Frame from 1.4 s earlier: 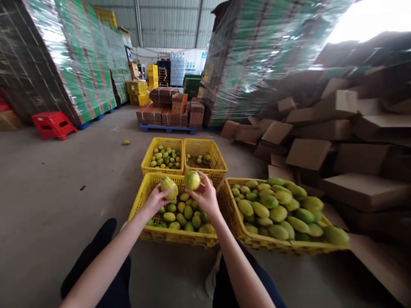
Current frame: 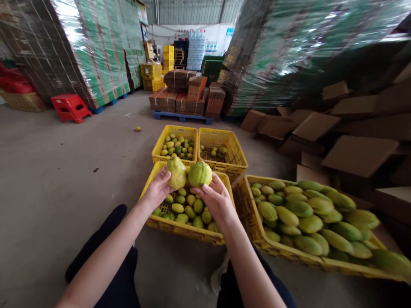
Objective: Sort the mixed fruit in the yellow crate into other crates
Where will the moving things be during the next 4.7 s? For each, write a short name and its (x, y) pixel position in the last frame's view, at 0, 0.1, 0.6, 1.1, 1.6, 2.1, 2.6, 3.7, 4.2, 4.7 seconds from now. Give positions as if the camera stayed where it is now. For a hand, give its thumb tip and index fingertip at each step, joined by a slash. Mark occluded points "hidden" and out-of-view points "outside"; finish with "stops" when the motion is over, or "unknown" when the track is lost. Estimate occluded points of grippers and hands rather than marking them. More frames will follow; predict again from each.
yellowish papaya: (176, 173) (174, 174) (177, 187) (177, 189) (166, 188) (169, 193) (168, 194) (177, 198) (175, 195) (188, 197)
small yellow-green papaya: (200, 175) (196, 176) (210, 194) (204, 194) (196, 204) (203, 205) (201, 200) (199, 194) (184, 190) (169, 187)
left hand: (172, 172)/(174, 166) (168, 169)/(173, 166) (176, 174)/(187, 180) (174, 181)/(184, 180) (159, 179)/(169, 175) (167, 183)/(178, 178) (164, 180)/(173, 179) (176, 182)/(180, 182) (173, 178)/(181, 184) (164, 169)/(172, 174)
right hand: (201, 184)/(203, 171) (202, 181)/(199, 175) (212, 177)/(205, 186) (204, 182)/(198, 187) (198, 187)/(189, 195) (201, 189)/(192, 196) (201, 186)/(193, 187) (204, 183)/(204, 184) (161, 208)/(176, 187) (184, 201)/(188, 184)

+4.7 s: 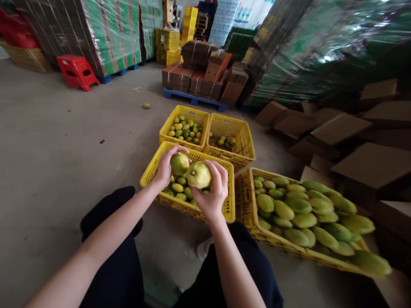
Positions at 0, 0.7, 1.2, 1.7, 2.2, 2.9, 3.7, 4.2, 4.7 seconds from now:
yellowish papaya: (198, 175) (198, 174) (198, 174) (195, 173) (200, 172) (208, 180) (207, 180) (206, 181) (206, 176)
small yellow-green papaya: (180, 163) (179, 170) (180, 169) (176, 164) (179, 166) (184, 171) (190, 175) (190, 175) (182, 170)
left hand: (177, 146)/(184, 152) (176, 153)/(184, 165) (180, 154)/(190, 165) (171, 148)/(176, 150) (177, 158)/(181, 155) (186, 155)/(192, 164) (192, 161)/(199, 170) (193, 163)/(197, 170) (180, 158)/(182, 160)
right hand: (194, 179)/(201, 162) (196, 180)/(202, 161) (195, 180)/(201, 161) (185, 175)/(199, 162) (202, 164)/(202, 167) (219, 164)/(206, 167) (214, 165)/(202, 171) (213, 166)/(203, 172) (209, 163)/(208, 166)

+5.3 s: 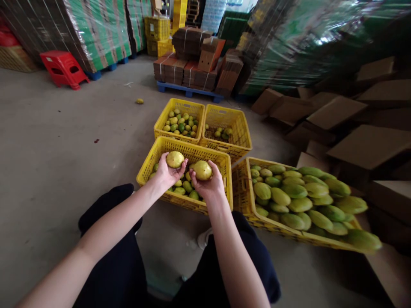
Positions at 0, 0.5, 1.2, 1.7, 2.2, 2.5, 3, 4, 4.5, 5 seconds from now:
yellowish papaya: (202, 170) (208, 167) (210, 172) (206, 173) (203, 174) (207, 175) (207, 173) (207, 169) (215, 160) (210, 157)
small yellow-green papaya: (175, 159) (177, 160) (172, 162) (173, 162) (172, 160) (171, 161) (173, 155) (182, 157) (184, 150) (186, 149)
left hand: (170, 152)/(180, 154) (174, 146)/(181, 148) (169, 153)/(177, 149) (170, 152)/(177, 149) (167, 151)/(174, 147) (167, 153)/(173, 148) (170, 144)/(177, 147) (175, 149)/(195, 157) (193, 158)/(182, 143) (189, 156)/(183, 142)
right hand: (206, 160)/(201, 163) (215, 155)/(207, 159) (217, 165)/(212, 164) (215, 162)/(209, 164) (211, 164)/(204, 164) (212, 167)/(205, 165) (212, 165)/(202, 163) (215, 164)/(199, 164) (202, 164)/(221, 151) (199, 166)/(215, 155)

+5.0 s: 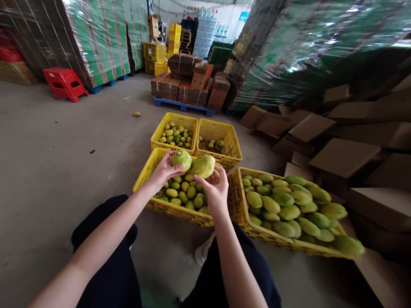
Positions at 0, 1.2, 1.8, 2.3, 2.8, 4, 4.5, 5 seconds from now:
yellowish papaya: (203, 167) (196, 174) (204, 173) (211, 184) (218, 193) (184, 245) hidden hidden
small yellow-green papaya: (182, 160) (179, 164) (184, 167) (179, 172) (162, 260) hidden hidden hidden
left hand: (185, 166)/(179, 153) (186, 165)/(178, 160) (191, 180)/(182, 158) (178, 161)/(185, 170) (178, 252)/(170, 254) unknown
right hand: (194, 175)/(207, 165) (194, 172)/(198, 170) (192, 178)/(204, 161) unknown

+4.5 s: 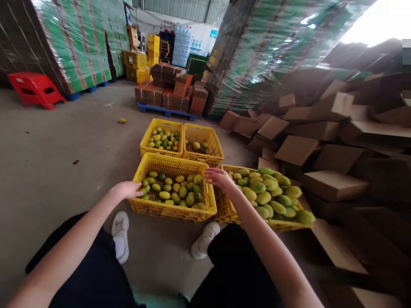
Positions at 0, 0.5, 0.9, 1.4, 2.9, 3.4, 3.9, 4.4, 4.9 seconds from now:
glossy green papaya: hidden hidden hidden hidden (153, 171) (156, 177) (149, 171) (166, 169) (179, 170)
right hand: (208, 173)/(207, 169) (200, 189)/(195, 188) (179, 227)/(174, 227) (172, 235)/(167, 230) unknown

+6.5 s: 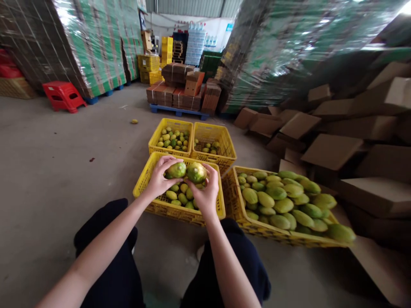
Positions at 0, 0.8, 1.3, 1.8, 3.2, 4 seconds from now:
glossy green papaya: (177, 170) (175, 174) (176, 177) (174, 179) (175, 170) (175, 170)
mottled green and yellow papaya: (196, 173) (194, 182) (192, 183) (191, 188) (193, 175) (190, 176)
left hand: (184, 177)/(181, 161) (174, 160)/(181, 175) (179, 163)/(175, 176) (176, 166)/(171, 176) (174, 162)/(178, 163) (174, 158)/(179, 162)
right hand: (188, 178)/(202, 166) (199, 168)/(191, 177) (196, 170)/(192, 178) (191, 174)/(193, 179) (197, 173)/(197, 173) (194, 168)/(191, 170)

